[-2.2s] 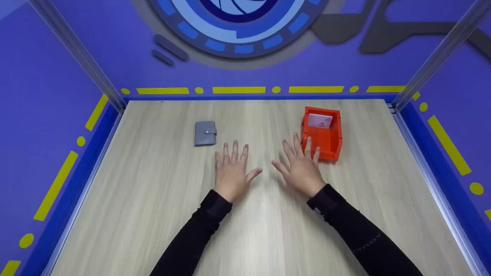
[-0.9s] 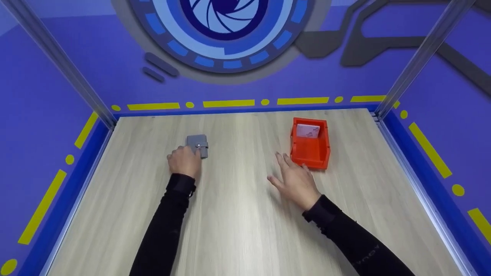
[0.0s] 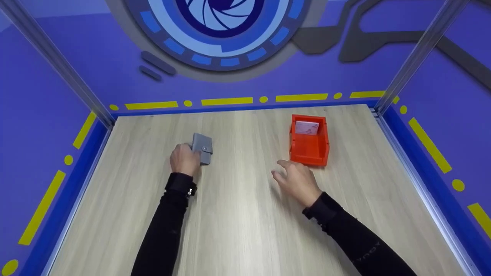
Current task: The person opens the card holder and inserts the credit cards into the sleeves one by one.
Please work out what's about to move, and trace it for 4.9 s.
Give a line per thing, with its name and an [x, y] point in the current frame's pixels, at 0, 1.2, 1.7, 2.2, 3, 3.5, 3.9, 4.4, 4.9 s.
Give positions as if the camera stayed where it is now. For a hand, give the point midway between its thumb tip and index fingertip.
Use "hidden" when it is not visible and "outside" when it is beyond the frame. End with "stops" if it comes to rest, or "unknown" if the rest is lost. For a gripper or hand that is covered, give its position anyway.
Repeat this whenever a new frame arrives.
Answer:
gray card holder: [202, 149] [253, 158] [262, 161] [259, 161] [256, 161] [258, 163] [258, 165] stops
left hand: [199, 155] [249, 164] [259, 168] [259, 168] [253, 167] [254, 168] [254, 169] [256, 171] [257, 172]
right hand: [278, 169] [270, 170] [267, 169] [265, 167] [274, 161] [272, 162] [270, 166] [271, 168] [271, 170]

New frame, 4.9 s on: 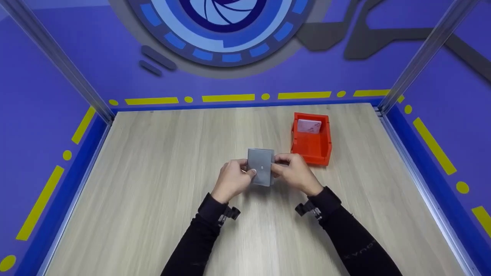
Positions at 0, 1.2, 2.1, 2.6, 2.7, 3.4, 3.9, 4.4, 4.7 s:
gray card holder: [260, 167] [261, 169] [262, 170] [266, 171] [267, 171] [267, 173] [262, 175] [260, 176] [259, 179]
left hand: [258, 171] [257, 174] [256, 168] [249, 164] [247, 164] [247, 164] [246, 164] [250, 172] [246, 175]

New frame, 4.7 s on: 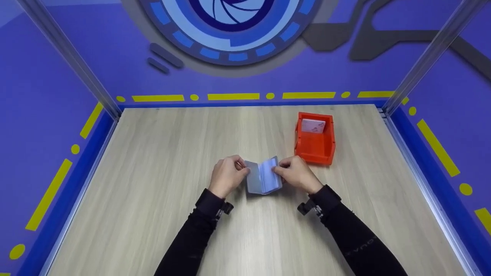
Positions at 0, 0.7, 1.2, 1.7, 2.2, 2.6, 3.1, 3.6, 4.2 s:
right hand: [278, 175] [283, 178] [285, 179] [286, 169] [278, 171] [277, 172] [278, 172] [276, 169] [259, 169]

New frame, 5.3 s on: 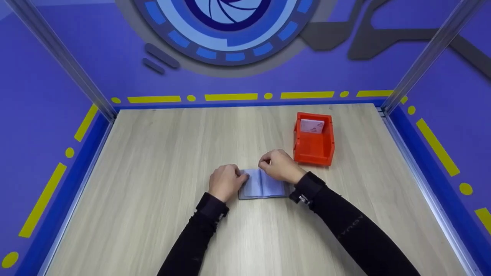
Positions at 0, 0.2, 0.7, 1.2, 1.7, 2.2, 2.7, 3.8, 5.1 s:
pink credit card: [311, 126] [311, 126] [311, 126] [311, 126] [311, 126] [311, 126] [311, 125] [309, 114] [267, 174]
right hand: [263, 168] [265, 171] [273, 164] [304, 135] [322, 124] [324, 123] [325, 122] [322, 121] [280, 179]

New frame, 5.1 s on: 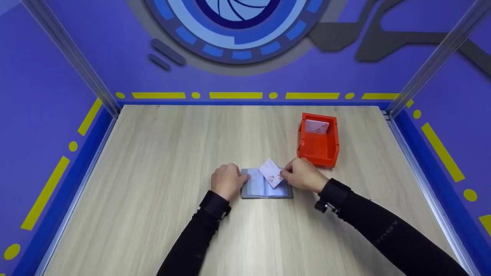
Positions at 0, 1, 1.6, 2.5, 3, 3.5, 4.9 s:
pink credit card: [272, 173] [265, 178] [264, 178] [259, 180] [256, 181] stops
right hand: [284, 179] [279, 184] [278, 186] [274, 190] [268, 192] [265, 194] [281, 176]

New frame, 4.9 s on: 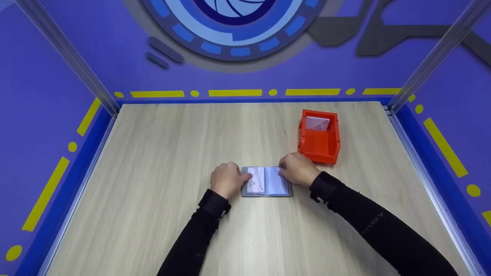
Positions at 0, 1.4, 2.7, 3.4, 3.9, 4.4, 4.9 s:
right hand: [282, 173] [278, 168] [265, 166] [258, 170] [257, 172] stops

